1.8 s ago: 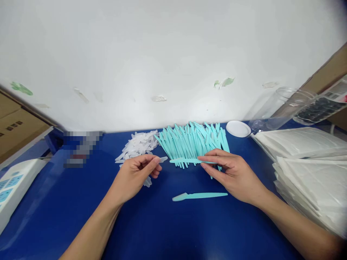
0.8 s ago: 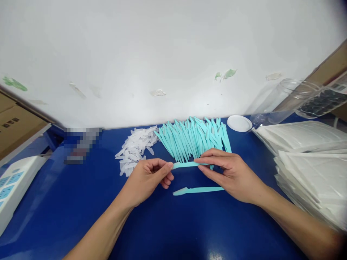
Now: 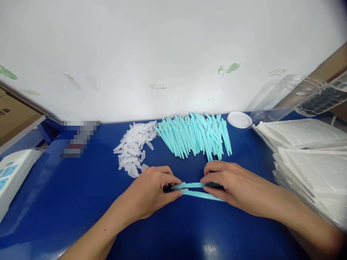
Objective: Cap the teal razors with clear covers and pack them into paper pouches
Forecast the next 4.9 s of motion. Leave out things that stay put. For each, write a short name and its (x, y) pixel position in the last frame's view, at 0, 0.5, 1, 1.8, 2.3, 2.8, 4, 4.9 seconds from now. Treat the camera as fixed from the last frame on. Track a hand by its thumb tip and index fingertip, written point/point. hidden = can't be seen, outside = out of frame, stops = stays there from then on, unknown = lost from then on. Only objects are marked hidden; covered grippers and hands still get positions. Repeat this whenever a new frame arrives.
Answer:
teal razor: (195, 185) (200, 190) stops
teal razor: hidden hidden (204, 132) (196, 162) (197, 161) (198, 159) stops
clear razor cover: hidden hidden hidden (166, 163) (167, 161) (168, 161) (173, 159) (171, 159)
left hand: (184, 192)/(187, 187) (166, 163)/(165, 161) (142, 163)/(144, 161) (166, 164)/(165, 164) (165, 162)/(168, 159) (167, 157)/(169, 155) (171, 157)/(161, 151) (169, 161)/(169, 159)
right hand: (206, 187)/(202, 190) (203, 137)/(209, 140) (205, 138)/(208, 145) (198, 166)/(193, 170) (199, 165)/(192, 165) (201, 163)/(193, 162) (203, 159)/(197, 162) (201, 163)/(195, 164)

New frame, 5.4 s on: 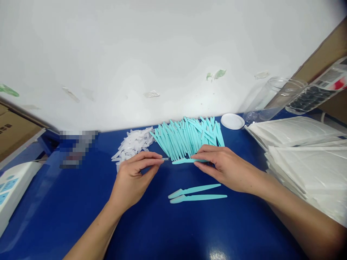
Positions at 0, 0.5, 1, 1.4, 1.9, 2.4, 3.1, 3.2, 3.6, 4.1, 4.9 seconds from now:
teal razor: (194, 160) (197, 162) (197, 166) (190, 177) (191, 191) (194, 197) stops
teal razor: hidden hidden hidden hidden hidden hidden (197, 148) (192, 155) (187, 167) (187, 170) (190, 184)
clear razor cover: (165, 159) (170, 165) (178, 168) (175, 180) (175, 195) (175, 197) stops
clear razor cover: hidden hidden hidden hidden hidden hidden hidden (132, 171) (158, 170) (164, 172) (177, 186)
left hand: (160, 164)/(165, 164) (164, 176)/(175, 180) (170, 179)/(177, 182) (177, 185)/(183, 178) (180, 201)/(185, 196) (187, 214)/(192, 205) (138, 175)/(143, 172) (140, 173)/(143, 171) (158, 164)/(161, 160) (167, 170)/(170, 170) (177, 186)/(181, 189)
right hand: (197, 164)/(194, 167) (199, 165)/(197, 170) (199, 169)/(198, 174) (193, 180)/(189, 182) (196, 191)/(193, 193) (202, 142)/(209, 149) (192, 150)/(190, 150) (188, 158)/(186, 160) (186, 171)/(181, 167) (187, 175)/(183, 174) (191, 187)/(191, 190)

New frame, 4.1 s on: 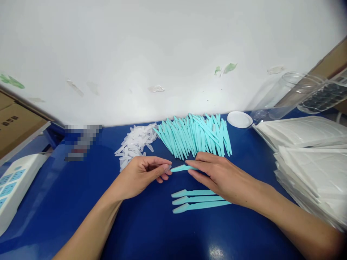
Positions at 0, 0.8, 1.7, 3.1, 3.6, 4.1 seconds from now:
teal razor: (191, 168) (194, 182) (200, 191) stops
teal razor: hidden hidden (208, 132) (191, 156) stops
clear razor cover: (168, 169) (181, 183) (178, 192) stops
clear razor cover: hidden hidden hidden (161, 155) (159, 156) (168, 159)
left hand: (171, 167)/(174, 167) (181, 183)/(185, 186) (136, 147)/(135, 146) (159, 160)/(162, 155) (159, 152)/(158, 148) (169, 157)/(165, 157)
right hand: (191, 173)/(187, 171) (195, 185)/(195, 188) (210, 137)/(215, 134) (210, 157)/(215, 163) stops

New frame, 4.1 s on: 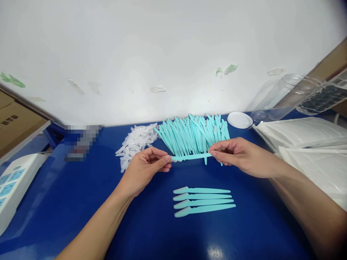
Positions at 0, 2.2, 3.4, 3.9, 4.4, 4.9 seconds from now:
teal razor: (193, 157) (197, 187) stops
teal razor: hidden (206, 142) (190, 164) (191, 156) (190, 164) (195, 177)
clear razor cover: (169, 159) (177, 187) stops
clear razor cover: hidden (153, 154) (173, 169) (165, 161) (171, 167) (176, 178)
left hand: (171, 157)/(167, 157) (151, 156)/(152, 153) (177, 164)/(173, 179) (164, 163)/(167, 160) (175, 168)/(176, 167) (178, 178)/(181, 181)
right hand: (211, 158)/(216, 163) (212, 149)/(214, 152) (206, 159)/(212, 165) (212, 154)/(220, 161) (208, 162)/(212, 167) (209, 173)/(212, 181)

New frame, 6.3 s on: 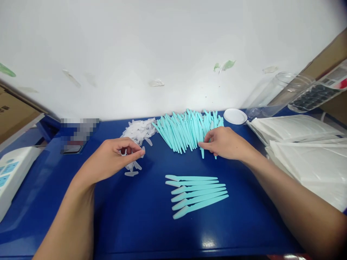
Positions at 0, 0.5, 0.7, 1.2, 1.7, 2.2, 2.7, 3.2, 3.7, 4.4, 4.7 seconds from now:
teal razor: hidden hidden hidden (207, 130) (189, 138) (188, 149) (187, 153) (189, 151) stops
clear razor cover: hidden hidden hidden (133, 152) (152, 144) (158, 149) (164, 155) (162, 155) (165, 156) (161, 149) (163, 149)
left hand: (144, 153)/(141, 154) (140, 159)/(140, 158) (140, 158)/(139, 157) (141, 155)/(141, 155) (150, 143)/(154, 142) (157, 150)/(157, 147) (167, 159)/(167, 154) (163, 152)/(162, 160) (164, 152)/(163, 161) (159, 151)/(162, 148) (161, 153)/(163, 149)
right hand: (200, 144)/(207, 149) (203, 142)/(206, 145) (203, 140)/(207, 143) (206, 142)/(207, 145) (212, 138)/(217, 147) (208, 147)/(213, 154) (208, 150)/(212, 157) (210, 146)/(213, 154) (209, 148)/(214, 156) (209, 148)/(210, 153) (210, 148)/(211, 153)

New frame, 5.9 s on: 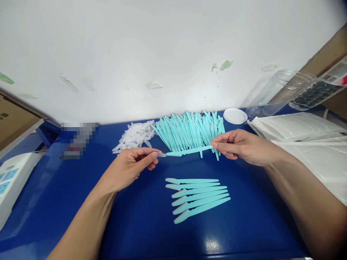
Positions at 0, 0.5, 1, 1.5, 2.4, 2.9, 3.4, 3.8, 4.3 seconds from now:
teal razor: (191, 151) (189, 154) (190, 168) (193, 174) (195, 173) stops
clear razor cover: (162, 155) (168, 157) (170, 172) (175, 176) stops
left hand: (159, 157)/(161, 156) (167, 156)/(167, 166) (170, 171)/(172, 172) (173, 174)/(176, 176) (182, 189)/(186, 173) (189, 201)/(195, 175) (198, 217)/(213, 187) (197, 212)/(208, 194) (175, 181)/(183, 163)
right hand: (212, 146)/(214, 152) (209, 150)/(211, 154) (211, 169)/(215, 172) (213, 176)/(222, 181) (209, 184)/(211, 174) (212, 182)/(213, 172) (212, 141)/(217, 148) (209, 140)/(211, 143) (198, 140)/(202, 145)

